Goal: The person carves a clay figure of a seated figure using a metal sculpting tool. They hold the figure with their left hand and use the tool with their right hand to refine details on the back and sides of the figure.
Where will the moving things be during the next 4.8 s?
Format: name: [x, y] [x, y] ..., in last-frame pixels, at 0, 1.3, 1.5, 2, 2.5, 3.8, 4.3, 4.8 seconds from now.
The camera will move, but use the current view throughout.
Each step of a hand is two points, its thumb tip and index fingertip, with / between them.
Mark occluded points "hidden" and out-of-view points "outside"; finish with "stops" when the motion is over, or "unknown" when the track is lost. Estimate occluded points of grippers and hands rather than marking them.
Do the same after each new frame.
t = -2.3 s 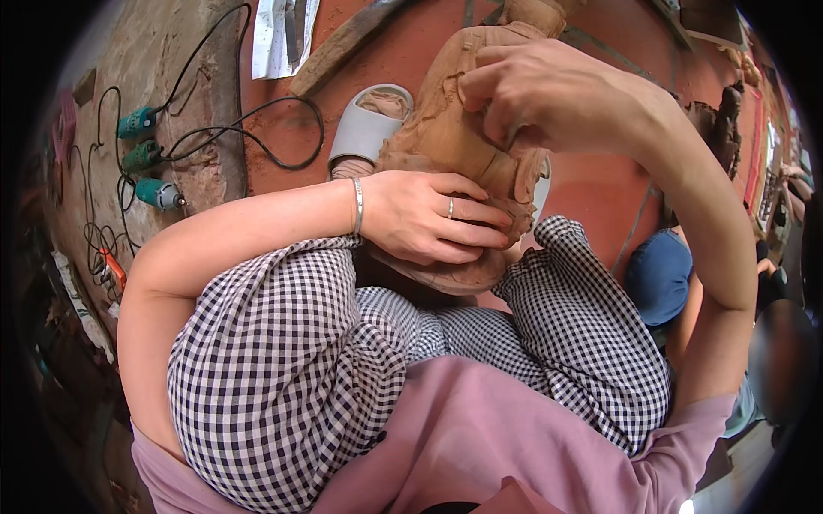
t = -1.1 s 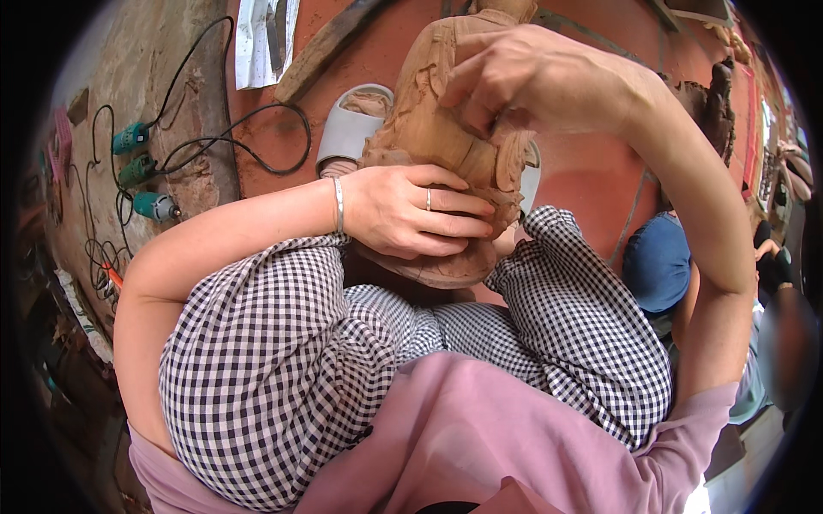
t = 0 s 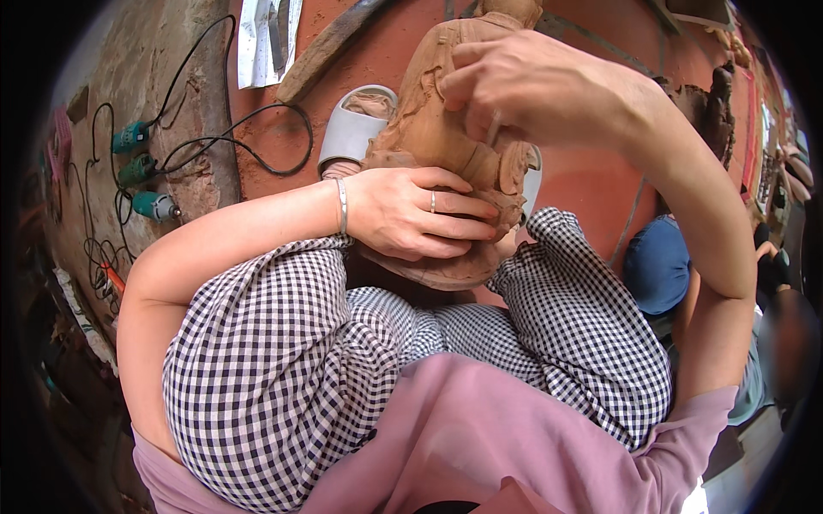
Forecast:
brown carved seated figure: [454, 135] [458, 134] [458, 134] [458, 133] [459, 133] [467, 127] stops
narrow dark metal scraper: hidden [464, 89] [457, 59] [447, 97] [451, 94] [605, 154] [555, 181] [567, 210]
right hand: [499, 131]/[490, 125] [476, 123]/[461, 104] [473, 113]/[463, 94] [475, 118]/[467, 101] [476, 110]/[466, 96] [516, 156]/[528, 139] [489, 134]/[502, 129] [501, 156]/[519, 152]

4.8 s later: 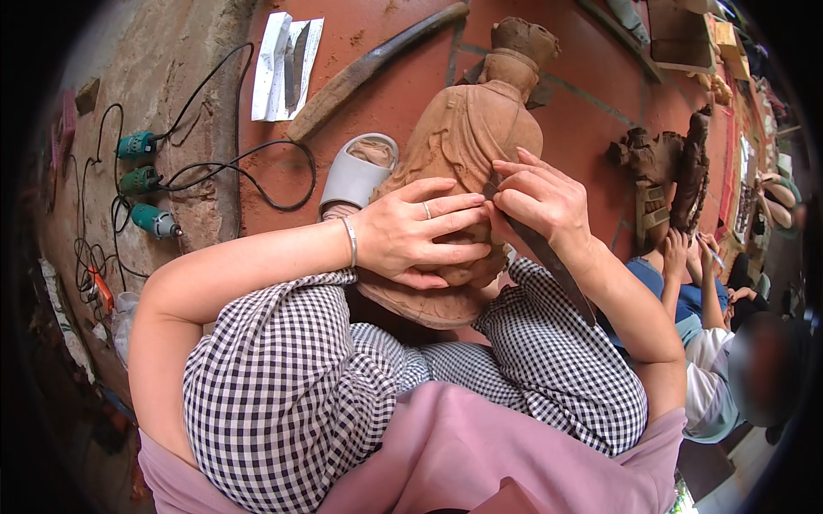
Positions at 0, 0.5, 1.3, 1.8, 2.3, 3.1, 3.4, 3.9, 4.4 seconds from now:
narrow dark metal scraper: [547, 257] [541, 242] [561, 245] [556, 230] [567, 245] [569, 242] [571, 243] [567, 225] [520, 266]
right hand: [491, 210]/[507, 206] [491, 202]/[506, 200] [513, 220]/[514, 206] [502, 206]/[507, 196] [514, 219]/[521, 213] [516, 221]/[522, 214] [516, 218]/[526, 214] [501, 246]/[526, 250] [483, 291]/[504, 285]

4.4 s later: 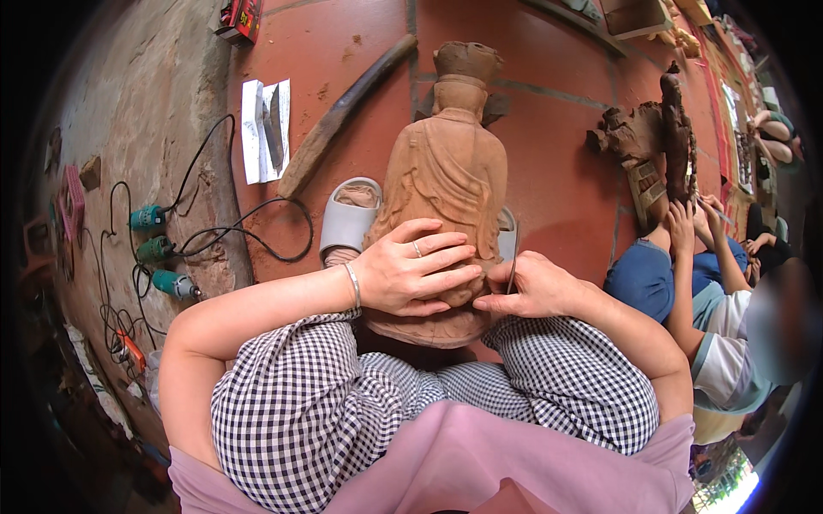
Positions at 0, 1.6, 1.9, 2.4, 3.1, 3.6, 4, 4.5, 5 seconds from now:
narrow dark metal scraper: [512, 276] [532, 247] [533, 240] [546, 251] [303, 84] [263, 135] [267, 132] [261, 141] [261, 141]
right hand: [478, 308]/[502, 298] [499, 204]/[504, 199] [496, 201]/[505, 194] [497, 217]/[511, 218] [456, 243]/[460, 247] [414, 223]/[429, 226] [403, 217]/[416, 224] [410, 229]/[421, 234] [418, 239]/[426, 238]

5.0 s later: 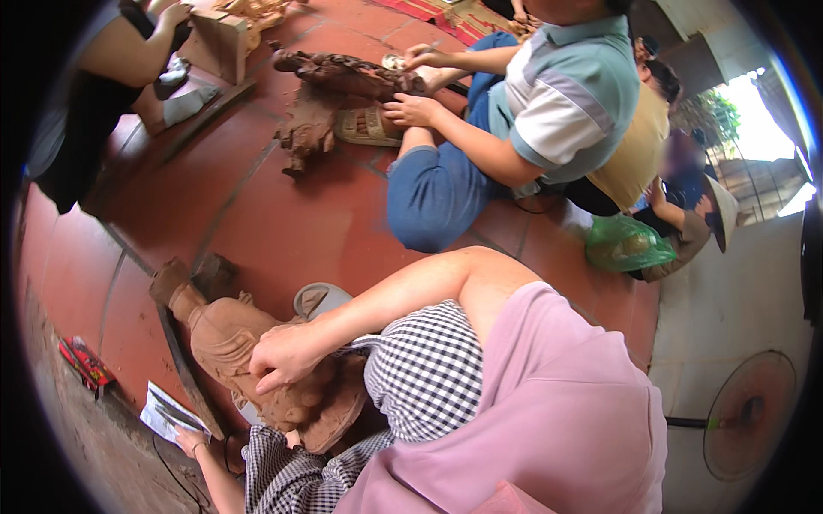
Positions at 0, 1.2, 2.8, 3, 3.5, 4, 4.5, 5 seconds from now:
brown carved seated figure: [255, 360] [255, 360] [268, 343] stops
wide pointed steel blade: hidden [180, 408] [281, 311] [279, 315] [278, 314] [276, 315] [280, 314] [285, 315]
left hand: [194, 429]/[180, 424] [193, 408]/[193, 412] [341, 378]/[337, 361] stops
right hand: [262, 394]/[272, 381] [283, 367]/[293, 360] [258, 316]/[251, 307] [259, 319]/[251, 316] [259, 322]/[250, 317] [257, 323]/[249, 319] [260, 321]/[253, 318] [262, 323]/[256, 319]

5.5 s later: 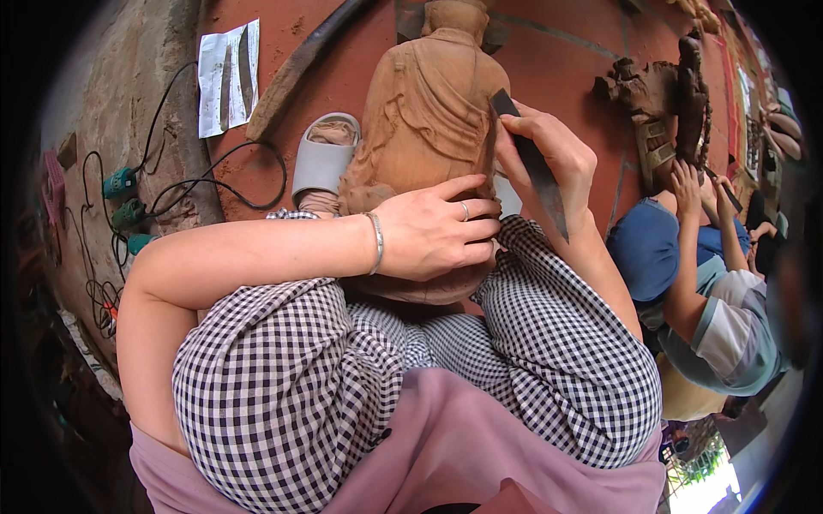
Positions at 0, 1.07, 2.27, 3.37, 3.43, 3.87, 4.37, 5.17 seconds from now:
brown carved seated figure: [428, 144] [423, 144] [413, 135] [419, 138] [420, 138] [421, 138] [416, 143] [417, 146]
wide pointed steel blade: [532, 162] [522, 171] [543, 200] [489, 203] [485, 211] [498, 223] [521, 202] [505, 220]
left hand: [458, 258]/[481, 245] [451, 257]/[479, 243] [414, 250]/[449, 241] [420, 253]/[465, 215] [420, 254]/[465, 217] [426, 255]/[468, 217] [410, 248]/[448, 216] [407, 244]/[447, 214]
right hand: [499, 131]/[508, 125] [497, 147]/[506, 136] [516, 174]/[516, 166] [483, 176]/[488, 159] [482, 180]/[487, 167] [488, 192]/[490, 180] [487, 178]/[500, 164] [479, 192]/[490, 193]

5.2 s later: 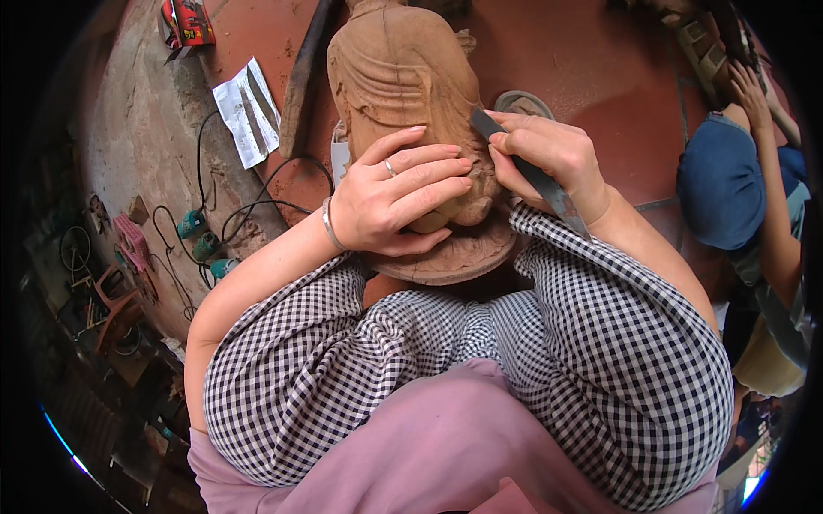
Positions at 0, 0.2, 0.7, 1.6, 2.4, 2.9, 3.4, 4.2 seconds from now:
brown carved seated figure: [414, 118] [413, 118] [413, 117] [413, 116] [405, 123] [396, 127] stops
wide pointed steel blade: [534, 173] [539, 163] [539, 167] [556, 149] [544, 117] [528, 103] [532, 146] [533, 124]
left hand: [438, 222]/[465, 181] [437, 222]/[465, 181] [438, 222]/[466, 181] [436, 223]/[465, 181] [416, 223]/[440, 187] [394, 224]/[405, 189] stops
right hand: [495, 147]/[504, 145] [494, 140]/[502, 134] [495, 142]/[501, 138] [511, 137]/[512, 122] [501, 127]/[486, 105] [478, 127]/[476, 111] [478, 143]/[471, 119] [475, 139]/[474, 125]

